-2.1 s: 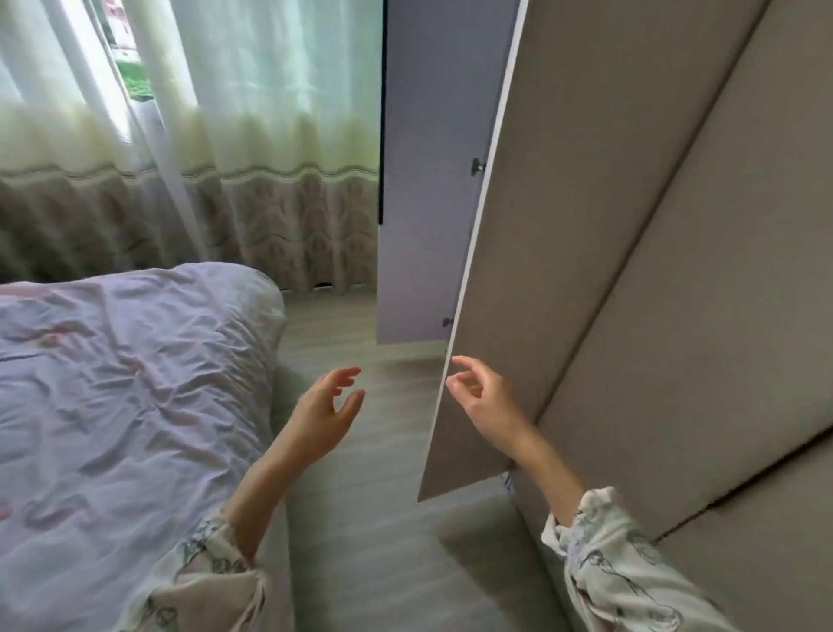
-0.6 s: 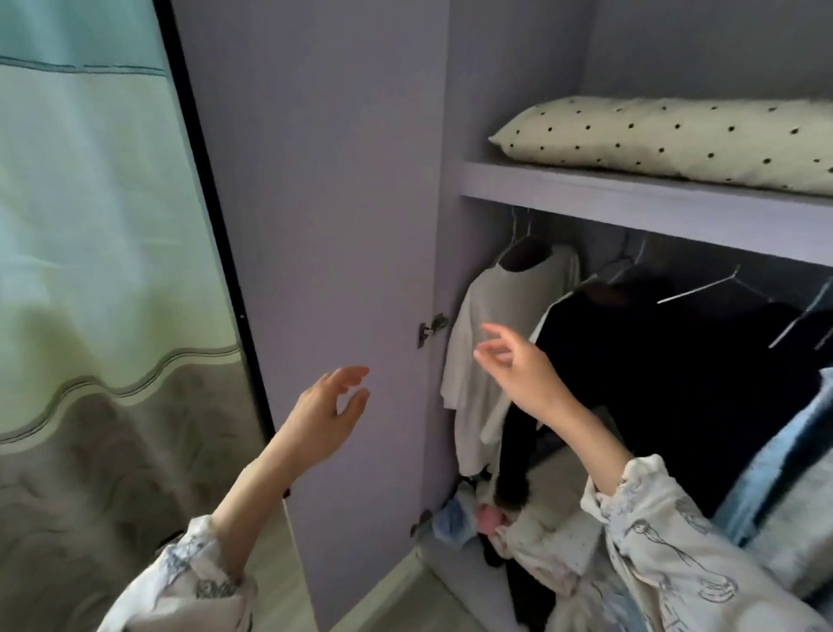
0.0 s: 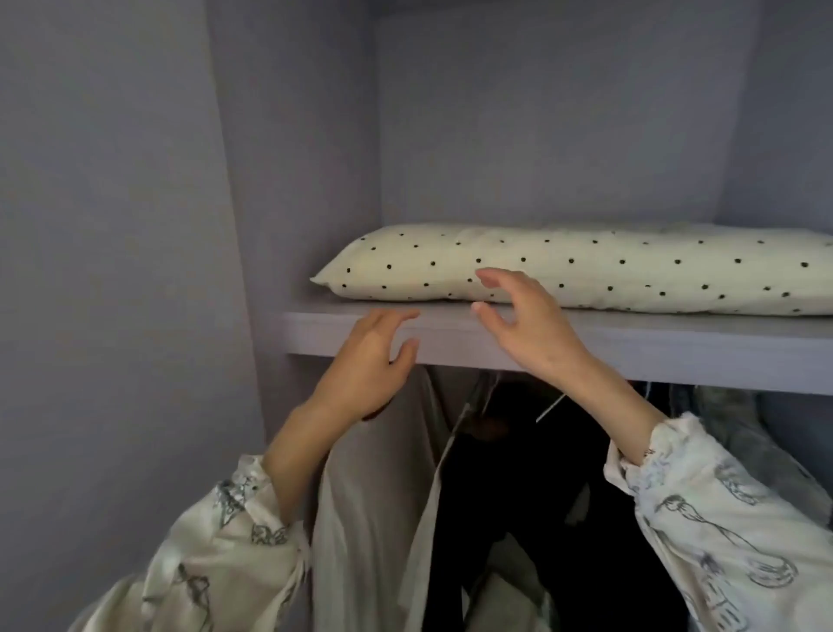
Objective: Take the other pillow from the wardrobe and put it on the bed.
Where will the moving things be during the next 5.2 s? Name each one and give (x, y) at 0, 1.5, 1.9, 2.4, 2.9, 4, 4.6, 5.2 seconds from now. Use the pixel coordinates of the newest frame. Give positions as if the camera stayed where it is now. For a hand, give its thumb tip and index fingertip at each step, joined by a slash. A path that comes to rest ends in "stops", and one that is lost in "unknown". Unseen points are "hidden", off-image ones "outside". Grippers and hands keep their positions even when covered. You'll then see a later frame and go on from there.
cream pillow with black polka dots: (599, 267) (612, 268) (605, 291) (584, 305) (586, 297) (591, 347) (600, 364) (593, 377)
left hand: (415, 338)/(416, 308) (517, 426)/(519, 330) (533, 347)/(525, 286) (524, 378)/(514, 320) (509, 243)/(501, 188) (510, 336)/(465, 263) (534, 321)/(475, 243) (508, 308)/(446, 229)
right hand: (474, 302)/(473, 268) (590, 367)/(591, 327) (621, 436)/(593, 376) (557, 282)/(572, 242) (563, 351)/(569, 303) (570, 345)/(552, 293) (722, 366)/(809, 305) (715, 357)/outside

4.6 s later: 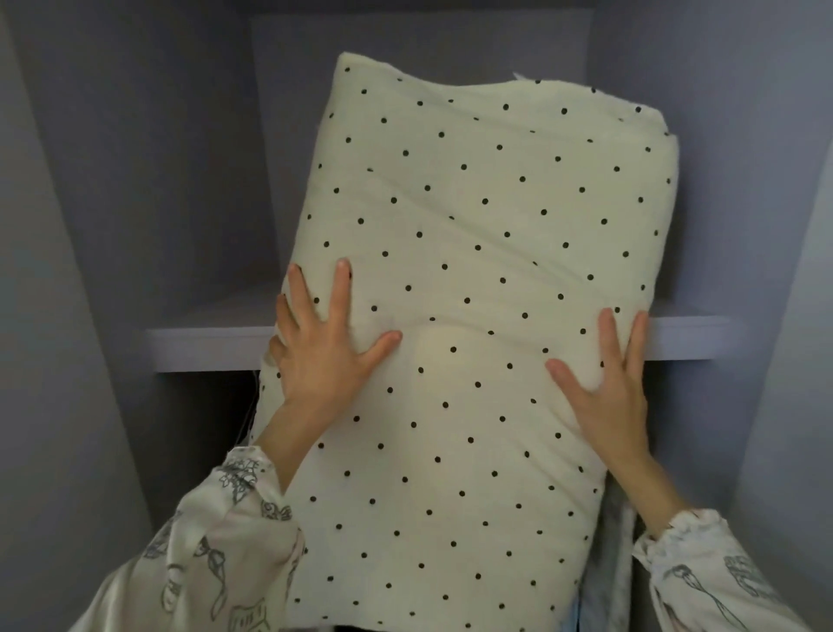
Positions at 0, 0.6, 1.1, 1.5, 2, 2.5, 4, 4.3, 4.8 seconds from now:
cream pillow with black polka dots: (462, 365) (453, 378) (459, 624) outside hidden hidden hidden hidden hidden
left hand: (400, 331)/(338, 260) (371, 322)/(305, 247) (352, 554)/(255, 454) outside unknown
right hand: (550, 358)/(606, 303) (545, 351)/(632, 296) (559, 550)/(641, 469) outside unknown

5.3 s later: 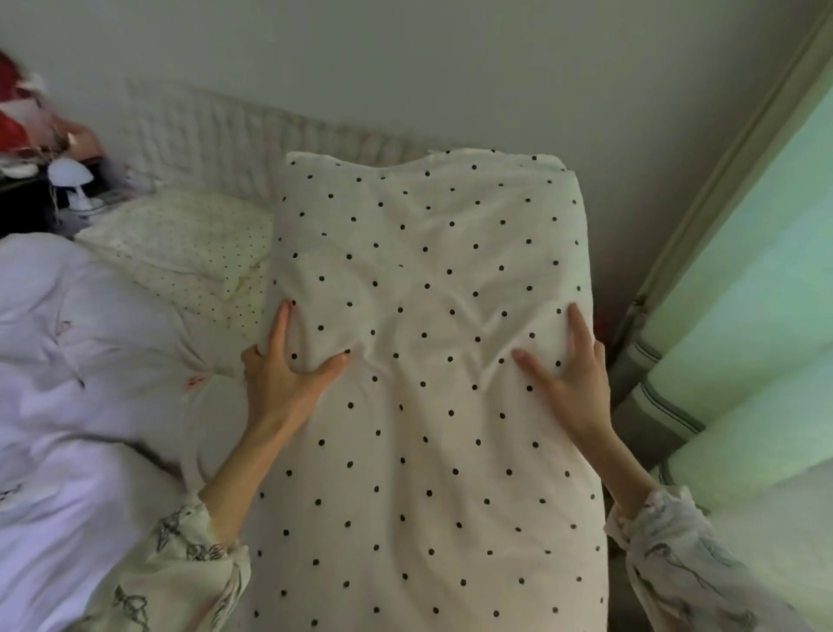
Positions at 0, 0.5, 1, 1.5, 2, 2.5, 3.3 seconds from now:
cream pillow with black polka dots: (429, 401) (462, 257) (409, 234) (370, 233) (350, 251) (344, 265) (352, 269)
left hand: (348, 350)/(283, 295) (400, 244)/(346, 220) (364, 229)/(319, 221) (337, 237)/(300, 243) (320, 257)/(291, 267) (323, 279)/(294, 288) (347, 295)/(325, 318)
right hand: (514, 345)/(578, 299) (498, 210)/(521, 176) (427, 199)/(436, 174) (374, 202)/(372, 183) (349, 227)/(346, 215) (347, 241)/(343, 231) (378, 252)/(376, 242)

